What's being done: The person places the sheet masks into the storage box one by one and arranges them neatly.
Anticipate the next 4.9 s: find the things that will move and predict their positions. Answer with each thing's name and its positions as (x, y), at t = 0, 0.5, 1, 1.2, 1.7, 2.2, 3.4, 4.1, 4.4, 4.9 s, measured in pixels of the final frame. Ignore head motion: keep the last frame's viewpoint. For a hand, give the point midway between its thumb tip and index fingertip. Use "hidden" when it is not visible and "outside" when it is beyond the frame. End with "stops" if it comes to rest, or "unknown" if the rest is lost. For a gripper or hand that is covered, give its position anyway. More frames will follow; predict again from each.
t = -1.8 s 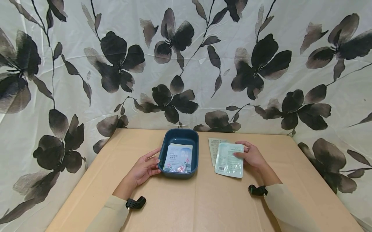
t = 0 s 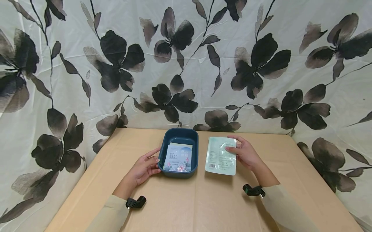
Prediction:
mint green sheet mask packet: (221, 155) (216, 153) (209, 150) (205, 149) (195, 151) (187, 153) (181, 151) (179, 153) (179, 155) (177, 157)
right hand: (226, 143) (221, 140) (213, 137) (209, 137) (199, 137) (192, 140) (184, 138) (184, 141) (184, 144) (185, 145)

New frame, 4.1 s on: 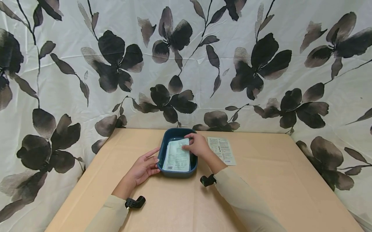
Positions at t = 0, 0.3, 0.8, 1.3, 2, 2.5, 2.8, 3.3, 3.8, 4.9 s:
right hand: (182, 143) (182, 145) (184, 147) (189, 146) (200, 146) (207, 148) (214, 147) (223, 145) (228, 144) (224, 143)

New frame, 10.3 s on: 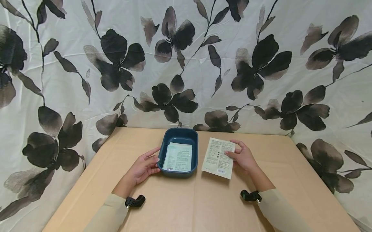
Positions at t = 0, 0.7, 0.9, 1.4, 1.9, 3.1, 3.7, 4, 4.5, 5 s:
cream white sheet mask packet: (219, 158) (210, 157) (207, 156) (200, 154) (192, 152) (181, 153) (178, 153) stops
right hand: (227, 147) (218, 145) (214, 144) (206, 142) (199, 140) (186, 139) (184, 140) (184, 141) (186, 141) (187, 140)

